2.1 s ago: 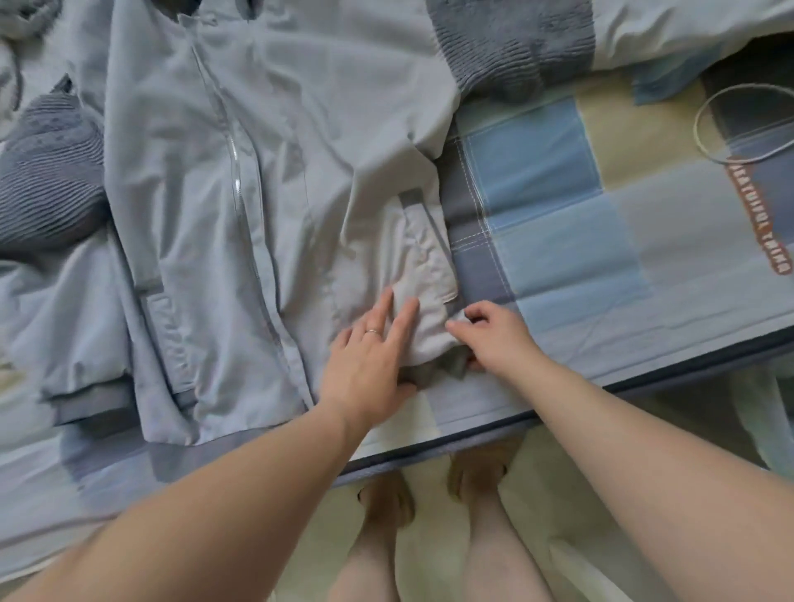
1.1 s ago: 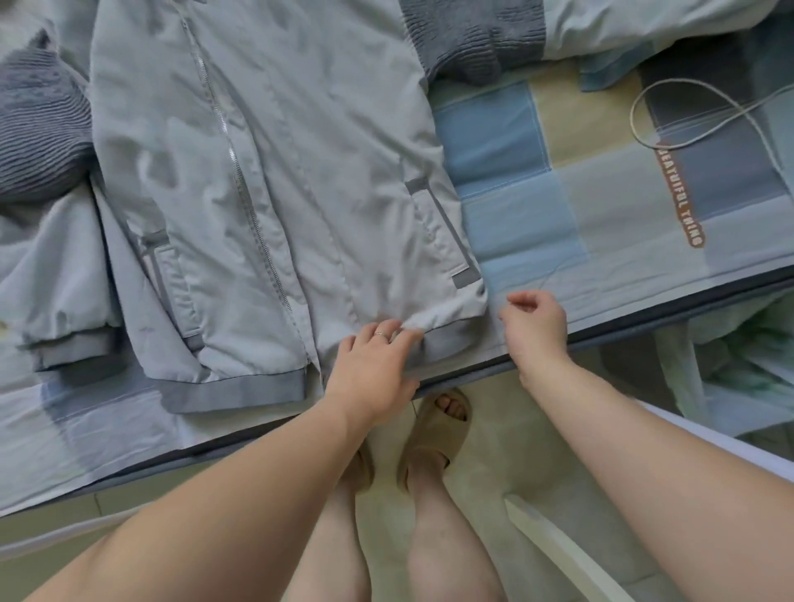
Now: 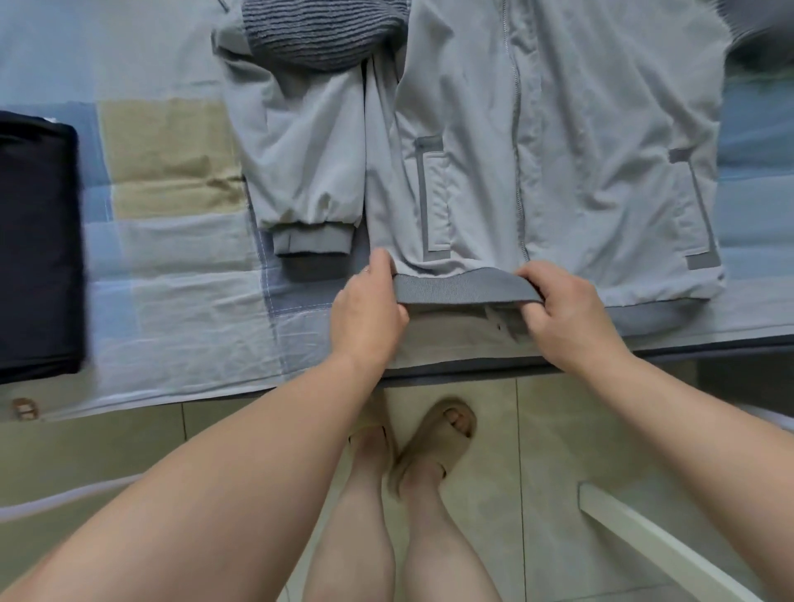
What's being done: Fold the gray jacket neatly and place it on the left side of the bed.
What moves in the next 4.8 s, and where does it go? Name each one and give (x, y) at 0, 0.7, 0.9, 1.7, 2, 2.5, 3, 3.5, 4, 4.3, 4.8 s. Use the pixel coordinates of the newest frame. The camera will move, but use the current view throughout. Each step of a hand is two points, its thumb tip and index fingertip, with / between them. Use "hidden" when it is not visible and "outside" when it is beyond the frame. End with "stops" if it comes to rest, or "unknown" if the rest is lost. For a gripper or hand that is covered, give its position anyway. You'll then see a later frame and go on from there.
gray zip-up jacket: (521, 93) (532, 124) (533, 138) (512, 120) (448, 46) outside outside outside outside outside (493, 117)
left hand: (384, 302)/(384, 276) (329, 355)/(334, 349) (310, 371)/(317, 359) (274, 174)/(246, 149) (61, 59)/(86, 32) outside outside outside outside (2, 76)/outside (351, 263)/(324, 238)
right hand: (527, 298)/(513, 293) (555, 345)/(533, 325) (506, 383)/(500, 365) (400, 211)/(397, 198) (294, 117)/(295, 88) (59, 13)/outside (31, 47)/outside (36, 72)/(38, 59) (16, 37)/outside (52, 69)/(42, 71) (427, 274)/(455, 233)

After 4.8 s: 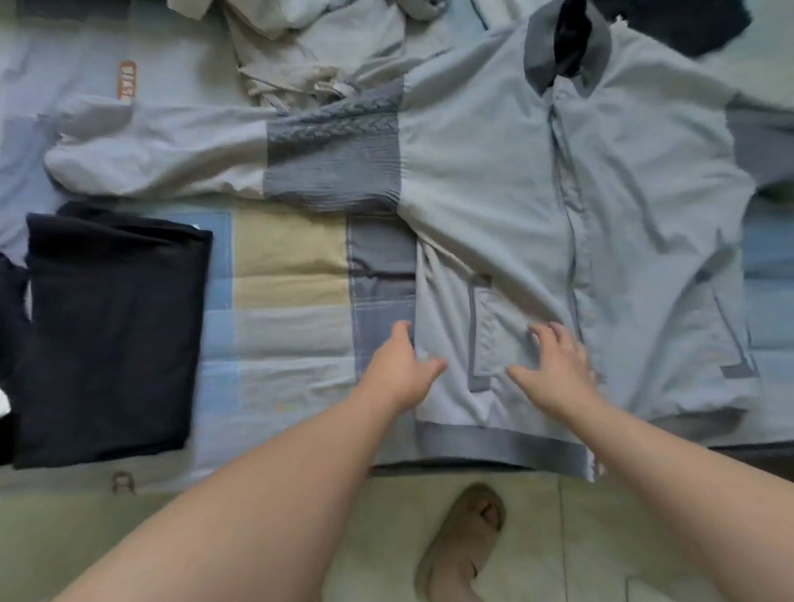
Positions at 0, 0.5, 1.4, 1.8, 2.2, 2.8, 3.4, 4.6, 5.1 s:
gray zip-up jacket: (571, 242) (579, 247) (621, 224) (621, 224) (736, 143) (734, 144) (561, 263) (464, 177) (496, 166)
left hand: (443, 358)/(412, 330) (414, 395)/(403, 405) (720, 275)/(692, 262) outside outside outside (672, 125)/(666, 126) (20, 112)/(29, 123) (219, 157)/(212, 129)
right hand: (506, 368)/(528, 330) (541, 438)/(541, 424) outside outside outside outside outside (115, 180)/(113, 159) (283, 128)/(302, 86)

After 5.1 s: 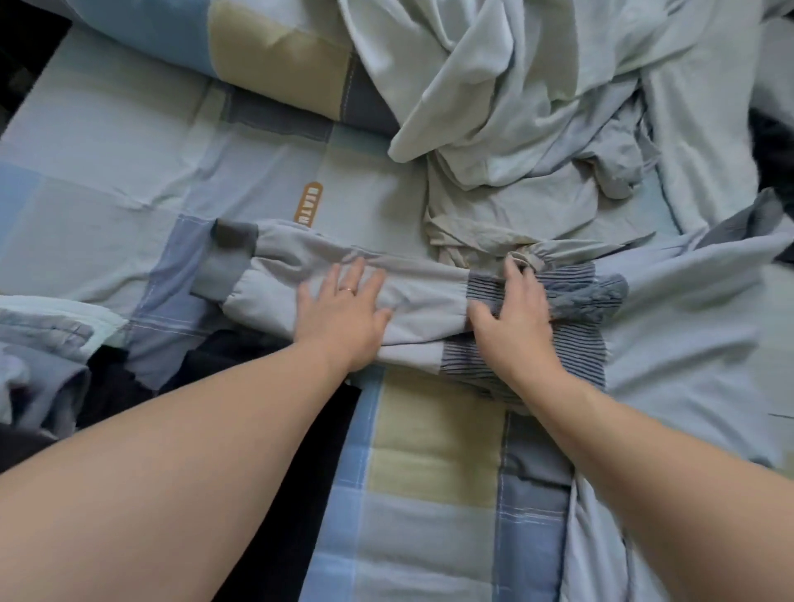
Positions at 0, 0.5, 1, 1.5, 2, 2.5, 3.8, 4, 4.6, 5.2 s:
gray zip-up jacket: (676, 372) (649, 428) (644, 426) (636, 427) (623, 415) (614, 410) (627, 418) (622, 422) (622, 430) (616, 442)
left hand: (386, 305)/(380, 269) (564, 307)/(536, 287) (542, 266)/(527, 268) (568, 315)/(557, 270) (565, 318)/(561, 269) (598, 414)/(580, 359) outside outside outside outside
right hand: (475, 303)/(500, 259) (646, 309)/(631, 301) (641, 343)/(658, 332) (608, 305)/(629, 250) (636, 294)/(654, 266) (641, 440)/(616, 399) outside outside outside outside

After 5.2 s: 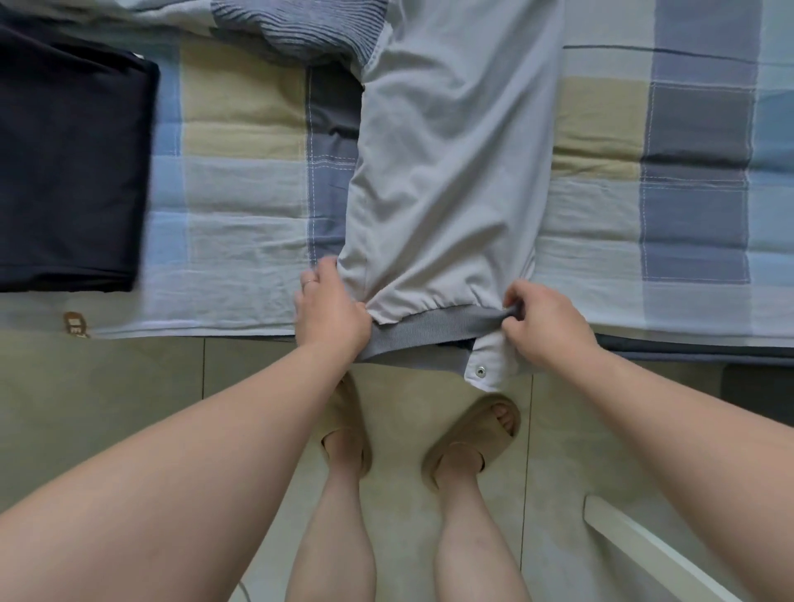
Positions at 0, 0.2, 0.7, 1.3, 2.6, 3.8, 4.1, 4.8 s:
gray zip-up jacket: (457, 130) (459, 120) (452, 132) (457, 117) outside outside outside (480, 71)
left hand: (357, 301)/(335, 264) (402, 239)/(394, 174) (396, 328)/(390, 285) (426, 322)/(434, 277) outside outside outside outside
right hand: (507, 320)/(505, 311) (506, 249)/(520, 245) (456, 339)/(444, 291) (474, 330)/(467, 277) outside outside outside (529, 5)/outside

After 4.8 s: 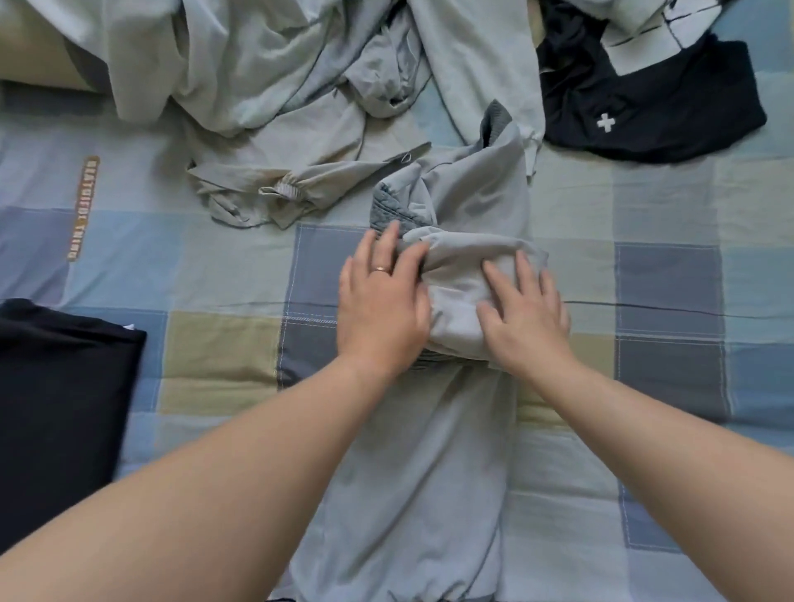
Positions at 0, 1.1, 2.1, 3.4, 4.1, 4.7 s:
gray zip-up jacket: (434, 366) (427, 386) outside (411, 476) (409, 483) (422, 271)
left hand: (422, 287)/(420, 244) (357, 522)/(329, 480) outside (402, 439)/(379, 388) (374, 440)/(344, 442) (306, 327)/(297, 307)
right hand: (482, 303)/(483, 263) (466, 504)/(498, 484) outside (439, 447)/(463, 398) (443, 470)/(458, 465) (503, 351)/(505, 331)

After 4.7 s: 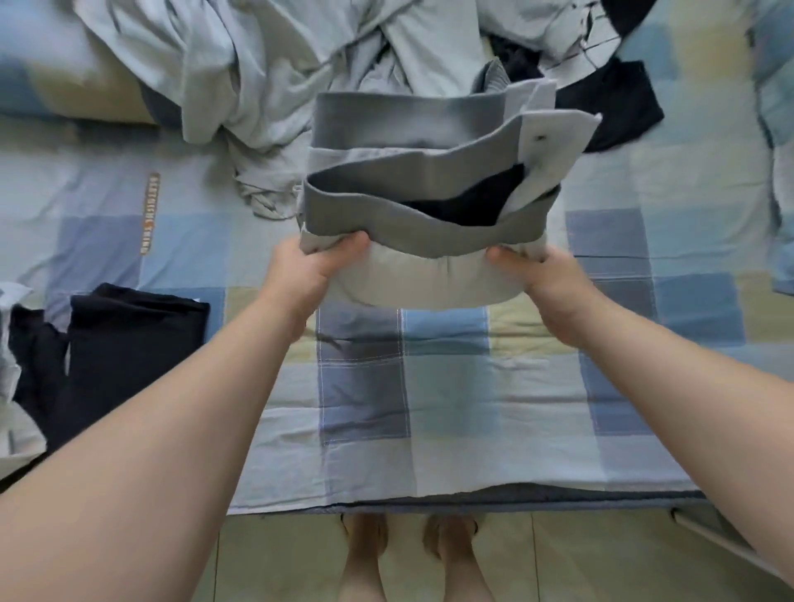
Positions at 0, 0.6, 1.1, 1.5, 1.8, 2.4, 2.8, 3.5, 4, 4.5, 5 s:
gray zip-up jacket: (432, 205) (410, 329) (400, 331) (397, 322) (405, 326) (255, 333) (105, 406) (85, 416) (86, 414) (83, 383) (83, 383)
left hand: (365, 243)/(356, 235) (365, 332)/(333, 301) (359, 326)/(373, 292) (359, 302)/(357, 276) (356, 304)/(338, 327) (164, 353)/(185, 365) (41, 467)/(70, 474) (105, 450)/(76, 450) (117, 448)/(76, 441) outside outside
right hand: (485, 250)/(485, 245) (455, 344)/(494, 312) (427, 336)/(408, 297) (414, 309)/(432, 267) (425, 314)/(478, 303) (267, 284)/(291, 280) (58, 359)/(81, 322) (95, 406)/(71, 382) (99, 402)/(71, 381) outside outside

